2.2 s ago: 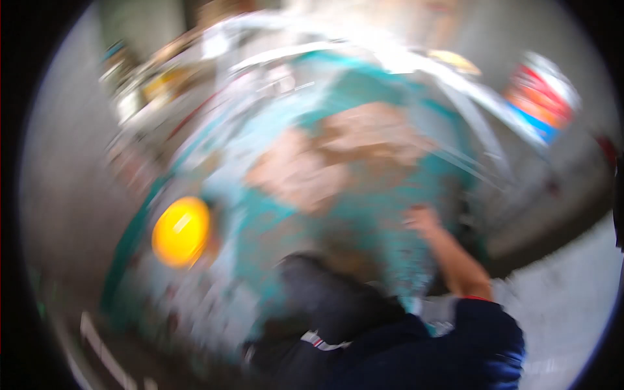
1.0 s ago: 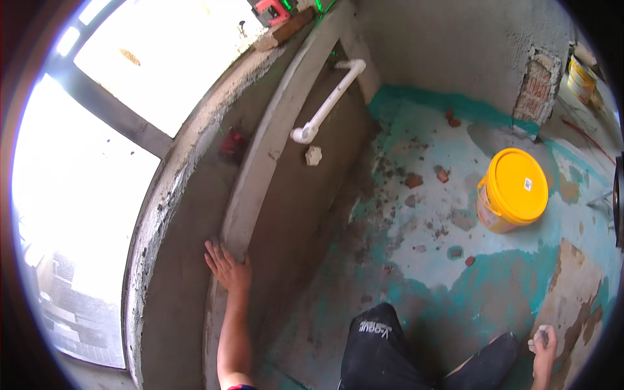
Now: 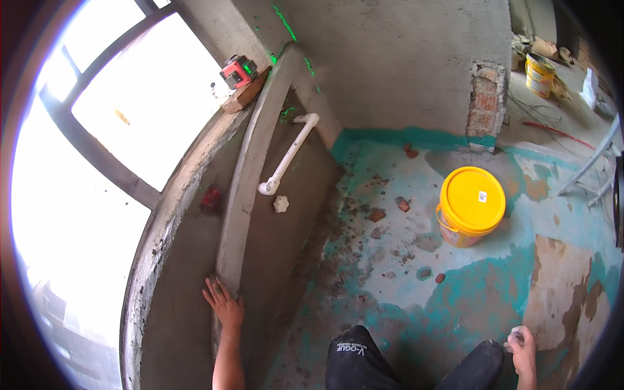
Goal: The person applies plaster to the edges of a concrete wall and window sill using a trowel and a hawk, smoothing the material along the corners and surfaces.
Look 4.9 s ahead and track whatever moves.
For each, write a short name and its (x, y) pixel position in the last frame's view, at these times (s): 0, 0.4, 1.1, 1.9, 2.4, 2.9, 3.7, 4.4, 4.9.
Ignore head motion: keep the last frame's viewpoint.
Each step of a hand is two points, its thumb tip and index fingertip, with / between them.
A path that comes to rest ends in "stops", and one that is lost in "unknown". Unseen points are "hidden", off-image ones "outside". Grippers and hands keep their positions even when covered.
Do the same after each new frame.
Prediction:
long metal straightedge: (237, 214) hidden hidden hidden hidden hidden (213, 378) stops
left hand: (241, 298)/(219, 280) (387, 348)/(402, 319) (572, 326)/(576, 299) unknown
right hand: (512, 339)/(515, 333) (524, 371)/(522, 364) unknown

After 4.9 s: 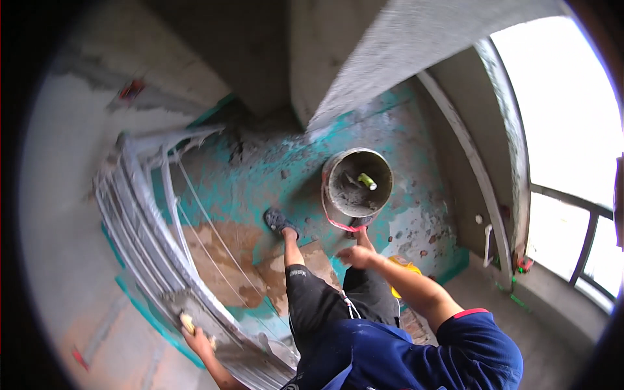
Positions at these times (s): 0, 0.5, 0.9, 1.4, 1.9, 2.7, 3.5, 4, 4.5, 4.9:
rectangular plastering float with yellow handle: (193, 320) (230, 299) (294, 289) (303, 246) (329, 227) (309, 238) (301, 234) (311, 240) (370, 184) (425, 165)
narrow trowel with green handle: (361, 180) (361, 180) (364, 181) (352, 192) (377, 229) (383, 210) (382, 228) (382, 213) (431, 241) (450, 230)
left hand: (198, 332)/(185, 326) (244, 316)/(219, 312) (298, 293)/(288, 290) (306, 243)/(303, 243) (340, 226)/(330, 216) (310, 239)/(305, 234) (308, 235)/(313, 231) (304, 235)/(309, 230) (376, 191)/(372, 188) (432, 177)/(426, 170)
right hand: (343, 259)/(338, 257) (363, 224)/(365, 227) (362, 190)/(365, 180) (362, 202)/(364, 202) (387, 260)/(387, 252) (390, 235)/(391, 232) (378, 257)/(383, 248) (376, 242)/(379, 236) (414, 263)/(417, 261) (436, 249)/(437, 249)

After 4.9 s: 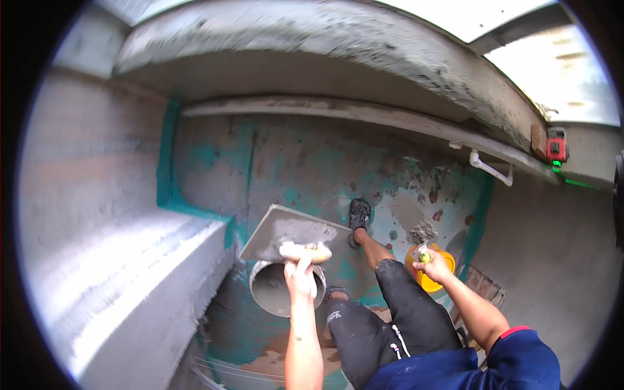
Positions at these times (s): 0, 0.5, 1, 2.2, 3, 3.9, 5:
red and white mortar bucket: (281, 288) (281, 288) (281, 288) (363, 293) (378, 301) stops
rectangular plastering float with yellow handle: (295, 240) (274, 179) (370, 164) (398, 190) (394, 231) stops
narrow trowel with green handle: (416, 228) (427, 285) (339, 308) (372, 308) (382, 325) (391, 208) hidden
long metal straightedge: (380, 115) (380, 115) (380, 115) (380, 115) (380, 115) (385, 112) (316, 98)
left hand: (308, 256)/(300, 246) (262, 208)/(261, 198) (318, 163)/(319, 154) (373, 184)/(370, 177) (375, 187)/(372, 186) (272, 114)/(282, 114) (250, 96)/(254, 91)
right hand: (416, 264)/(420, 257) (404, 288)/(406, 292) (322, 307)/(319, 314) (359, 306)/(354, 308) (376, 329)/(368, 337) (384, 211)/(382, 217) (451, 134)/(450, 133)

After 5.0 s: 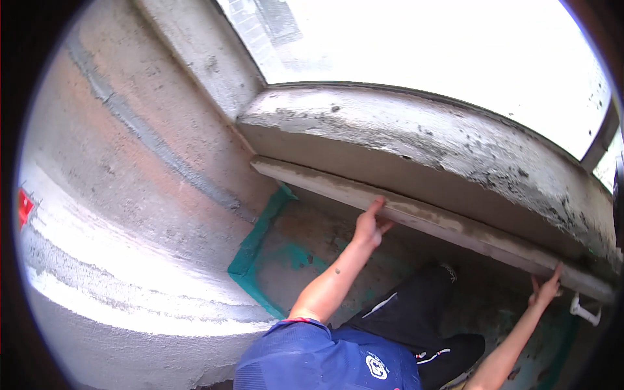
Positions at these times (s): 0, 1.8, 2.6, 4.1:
long metal straightedge: (439, 224) (546, 240) (553, 242) (549, 227)
left hand: (380, 200)/(384, 198) (356, 156)/(370, 159) (362, 156)/(373, 158) (365, 154)/(373, 153)
right hand: (561, 267)/(558, 268) (576, 247)/(568, 267) (577, 248)/(570, 268) (586, 244)/(583, 258)

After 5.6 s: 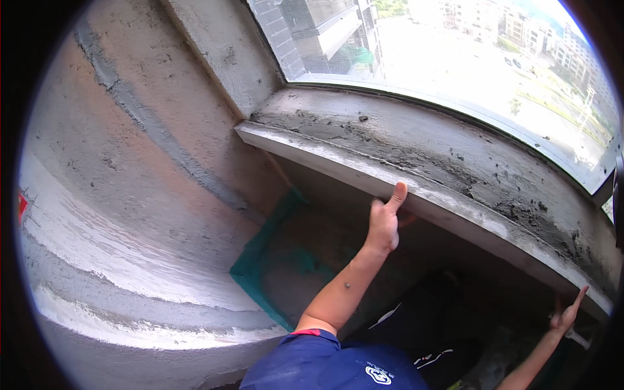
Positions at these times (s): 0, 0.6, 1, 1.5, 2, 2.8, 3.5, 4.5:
narrow trowel with green handle: hidden hidden hidden outside outside (491, 376) outside outside
long metal straightedge: (449, 210) (573, 273) (566, 271) (578, 282) (594, 277) (565, 251) (598, 299) (575, 271)
left hand: (399, 184)/(405, 190) (489, 253)/(478, 251) (529, 265)/(519, 261) (531, 255)/(519, 246) (549, 239)/(530, 229) (530, 228)/(517, 227) (548, 243)/(531, 237) (533, 224)/(524, 225)
right hand: (587, 290)/(582, 284) (590, 279)/(580, 294) (584, 285)/(578, 297) outside (443, 377)/(445, 379) (466, 362)/(462, 359) outside outside

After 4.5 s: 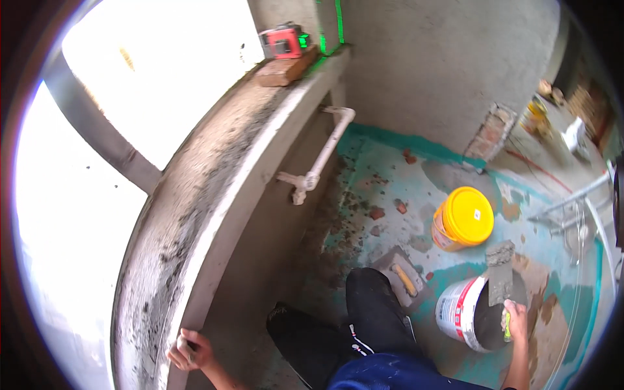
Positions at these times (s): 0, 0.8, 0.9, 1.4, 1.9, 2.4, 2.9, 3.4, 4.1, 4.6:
narrow trowel with green handle: (501, 283) (318, 75) (304, 65) (317, 124) (326, 105) (349, 88) (358, 59) (355, 56) (348, 60) (341, 71)
long metal straightedge: (234, 214) (224, 235) (221, 238) (232, 222) (231, 217) (231, 213) (235, 206) (239, 196) (240, 205) (238, 202)
left hand: (178, 331)/(182, 338) (189, 328)/(194, 336) (189, 330)/(194, 338) (188, 331)/(195, 339) (186, 330)/(192, 338) (185, 332)/(191, 339) (188, 325)/(192, 341) (196, 318)/(191, 341) (194, 322)/(191, 345) (191, 323)/(191, 344)
right hand: (508, 300)/(507, 313) (343, 103)/(348, 88) (342, 99)/(354, 86) (342, 98)/(352, 109) (345, 80)/(357, 93) (357, 66)/(369, 80) (378, 60)/(393, 61) (380, 48)/(380, 44) (379, 46)/(373, 45) (372, 54)/(366, 53)

